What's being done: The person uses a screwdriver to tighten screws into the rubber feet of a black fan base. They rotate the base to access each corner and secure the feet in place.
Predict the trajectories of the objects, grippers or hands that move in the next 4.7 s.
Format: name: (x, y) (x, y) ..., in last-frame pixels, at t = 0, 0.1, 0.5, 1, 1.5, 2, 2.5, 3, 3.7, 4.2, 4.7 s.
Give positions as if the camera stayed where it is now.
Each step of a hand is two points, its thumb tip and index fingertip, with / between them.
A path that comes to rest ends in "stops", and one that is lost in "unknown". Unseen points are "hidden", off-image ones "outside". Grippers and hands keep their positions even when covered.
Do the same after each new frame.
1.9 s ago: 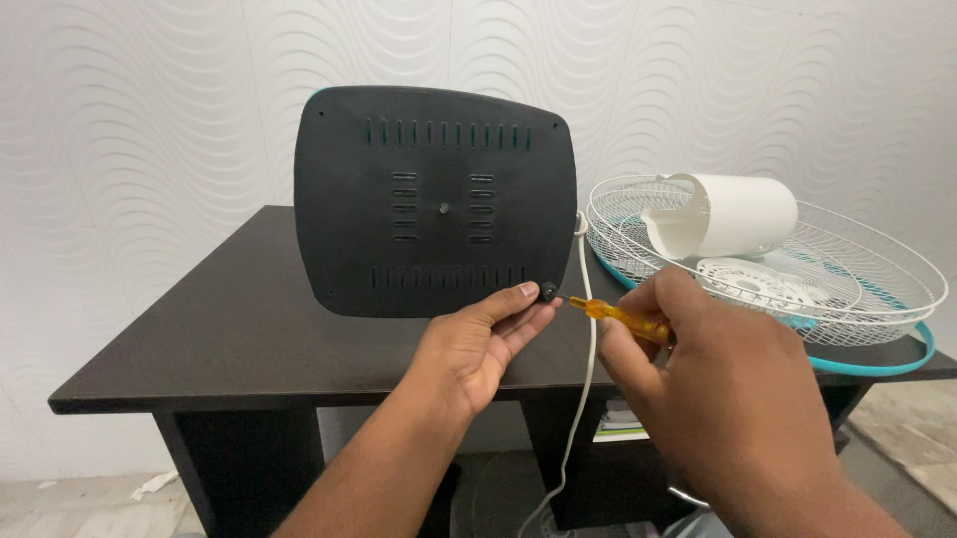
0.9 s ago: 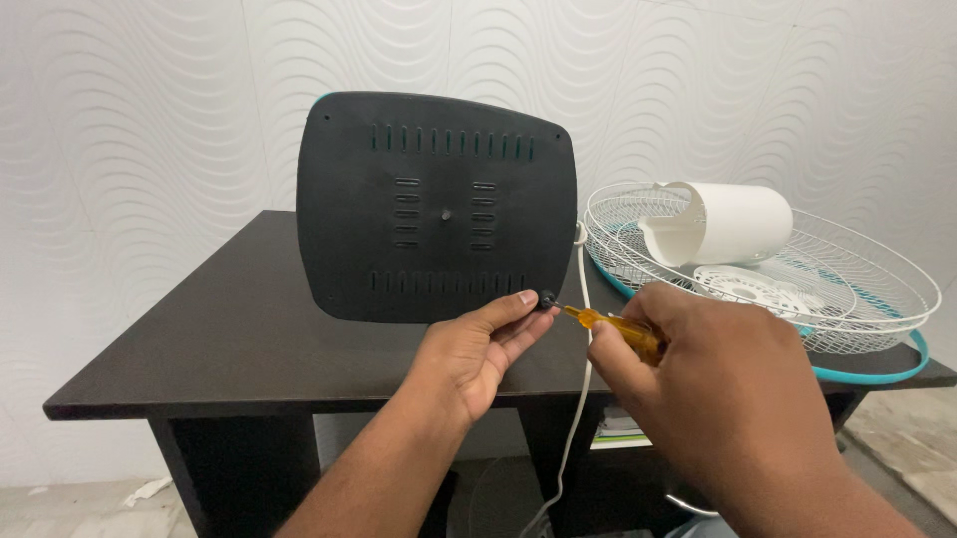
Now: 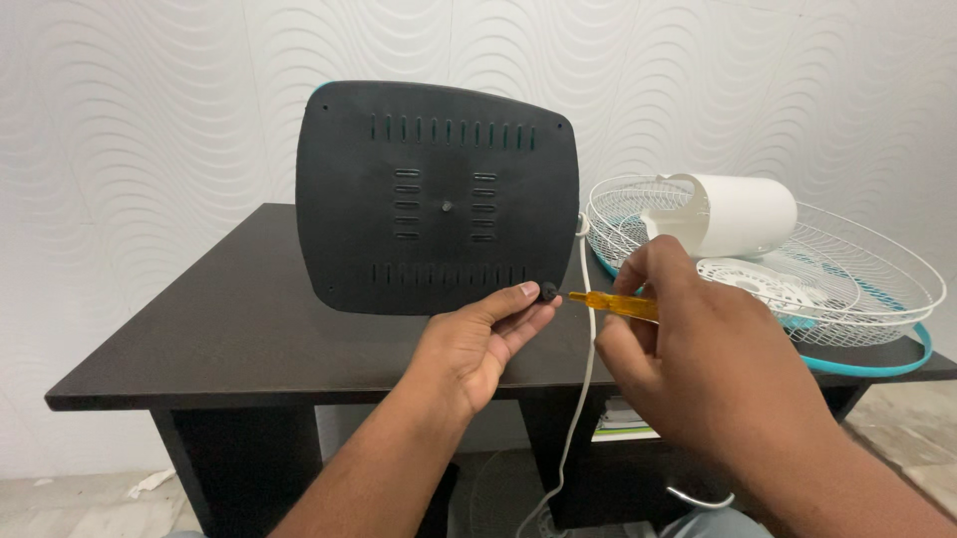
yellow-handled screwdriver: (607, 302) (609, 302) (592, 306) (597, 300) (593, 302) (607, 304) (608, 308) (607, 311) (597, 320) (583, 315) (587, 311)
right hand: (616, 323)/(640, 289) (607, 313)/(639, 286) (603, 310)/(632, 313) (603, 305)/(635, 311) (605, 316)/(648, 332) (602, 316)/(614, 304) (594, 319)/(614, 313) (593, 319)/(614, 315) (593, 337)/(617, 319) (599, 321)/(628, 349) (597, 327)/(628, 339)

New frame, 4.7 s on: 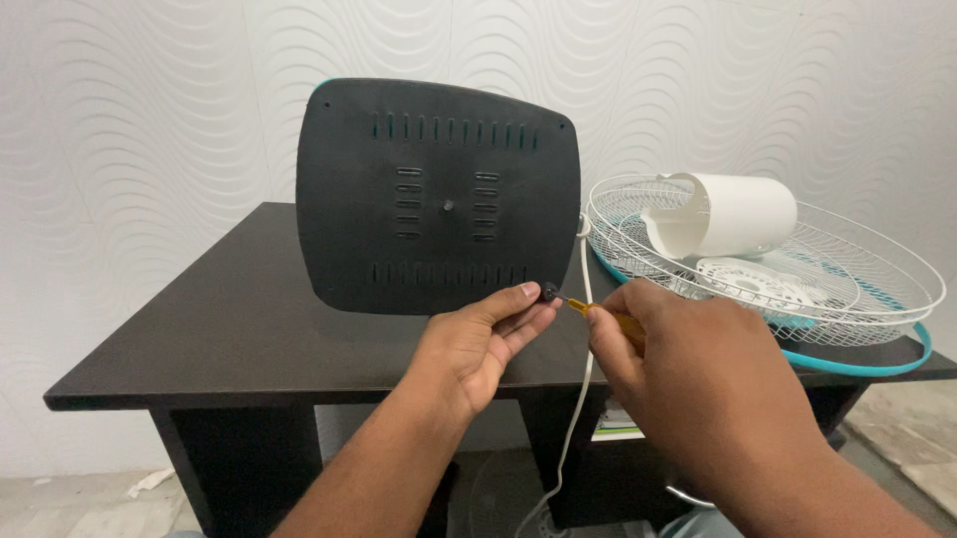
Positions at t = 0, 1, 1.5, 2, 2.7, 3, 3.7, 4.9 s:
right hand: (598, 325)/(629, 338) (591, 300)/(634, 341) (591, 326)/(624, 321) (606, 301)/(641, 339) (598, 310)/(634, 337) (595, 332)/(624, 305) (596, 331)/(633, 307) (603, 330)/(620, 304)

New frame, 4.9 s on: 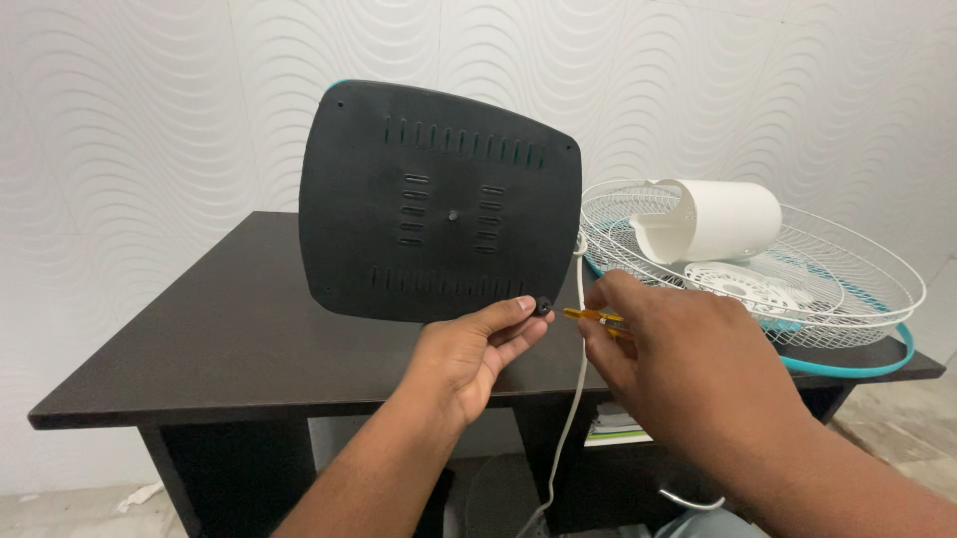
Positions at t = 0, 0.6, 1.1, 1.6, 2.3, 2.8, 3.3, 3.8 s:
yellow-handled screwdriver: (591, 315) (570, 316) (587, 318) (576, 321) (585, 317) (597, 327) (578, 319) (582, 321)
right hand: (589, 339)/(606, 313) (579, 320)/(612, 332) (593, 343)/(626, 338) (590, 331)/(628, 352) (583, 324)/(606, 338) (593, 346)/(606, 315) (582, 339)/(585, 317) (586, 326)/(614, 341)

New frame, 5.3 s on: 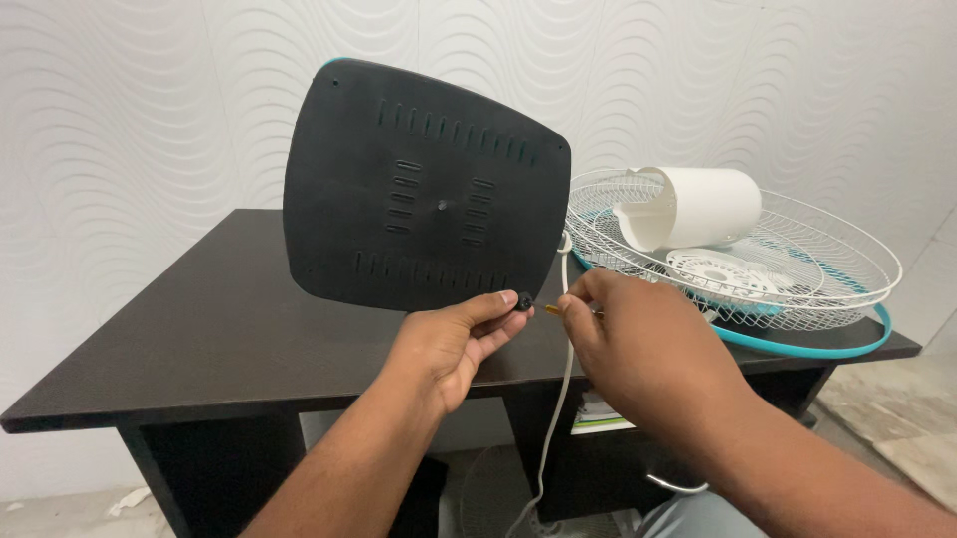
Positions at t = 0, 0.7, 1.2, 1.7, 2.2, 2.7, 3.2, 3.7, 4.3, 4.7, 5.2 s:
black fan base: (429, 194) (436, 192) (434, 193) (439, 193) (444, 192) (437, 195) (433, 201) (410, 208) (439, 250) (464, 252) (471, 254)
yellow-handled screwdriver: (556, 308) (553, 311) (554, 314) (557, 314) (564, 317) (557, 327) (568, 297) (539, 281) (572, 285) (576, 289) (732, 335)
black rubber foot with screw: (523, 300) (527, 303) (525, 304) (526, 306) (527, 308) (526, 307) (523, 303) hidden hidden hidden (561, 318)
left hand: (507, 294)/(512, 304) (511, 296)/(514, 306) (510, 297)/(517, 308) (512, 298)/(516, 309) (510, 303)/(514, 315) (511, 300)/(515, 312) (504, 304)/(511, 310) (486, 294)/(510, 306) (296, 295)/(269, 291) (391, 315)/(370, 322) (395, 295)/(374, 299)
right hand: (561, 303)/(585, 320) (568, 345)/(561, 315) (562, 316)/(559, 311) (559, 310)/(562, 360) (583, 317)/(571, 337) (571, 330)/(567, 364) (536, 299)/(552, 301) (506, 288)/(523, 302) (535, 294)/(540, 308) (545, 307)/(562, 301) (684, 336)/(698, 324)

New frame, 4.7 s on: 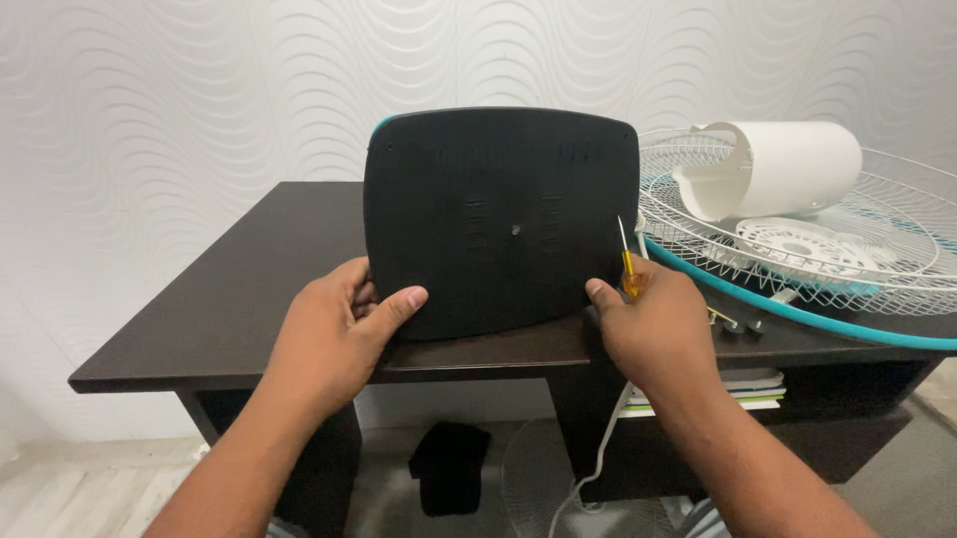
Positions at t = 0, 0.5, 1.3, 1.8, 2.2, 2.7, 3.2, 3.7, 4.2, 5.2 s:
yellow-handled screwdriver: (628, 265) (820, 320) (701, 279) (675, 274) (665, 278) (729, 254) (565, 281) (569, 279) (560, 292) (566, 288)
left hand: (422, 293)/(402, 298) (427, 271)/(407, 275) (433, 271)/(424, 278) (430, 273)/(423, 278) (432, 270)/(420, 286) (354, 229)/(361, 253) (434, 304)/(438, 302) (494, 310)/(502, 299) (481, 309)/(493, 303) (484, 311)/(502, 304)
right hand: (592, 284)/(611, 278) (758, 320)/(776, 306) (670, 304)/(684, 292) (657, 308)/(668, 297) (658, 309)/(668, 291) (680, 274)/(680, 261) (506, 303)/(508, 294) (523, 301)/(512, 289) (508, 315)/(503, 301) (513, 314)/(511, 300)

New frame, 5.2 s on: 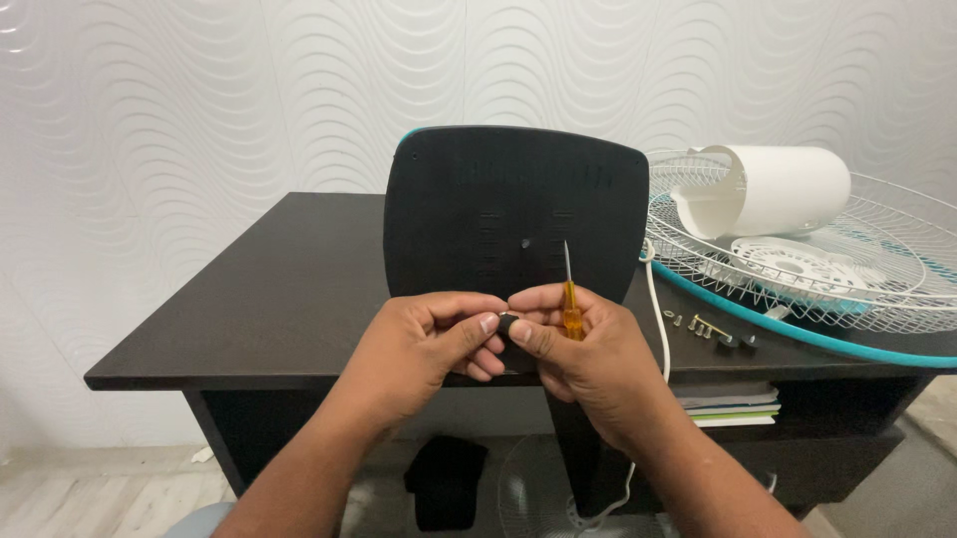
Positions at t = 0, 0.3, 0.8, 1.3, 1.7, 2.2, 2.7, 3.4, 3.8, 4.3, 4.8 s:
yellow-handled screwdriver: (570, 297) (566, 296) (562, 307) (560, 309) (552, 312) (547, 314) (559, 308) (552, 311) (553, 318) (557, 307) (552, 305)
left hand: (491, 317)/(507, 312) (490, 320)/(505, 308) (484, 314)/(500, 317) (486, 317)/(500, 324) (483, 312)/(498, 321) (482, 316)/(496, 322) (495, 327)/(500, 325) (493, 324)/(498, 331) (490, 322)/(491, 345) (496, 321)/(497, 309) (494, 329)/(504, 324)
right hand: (519, 321)/(516, 308) (515, 321)/(512, 313) (506, 330)/(506, 323) (508, 325)/(500, 324) (502, 329)/(498, 327) (500, 331)/(496, 331) (507, 330)/(506, 322) (506, 331)/(498, 323) (502, 337)/(498, 335) (518, 321)/(511, 330) (517, 319)/(509, 331)

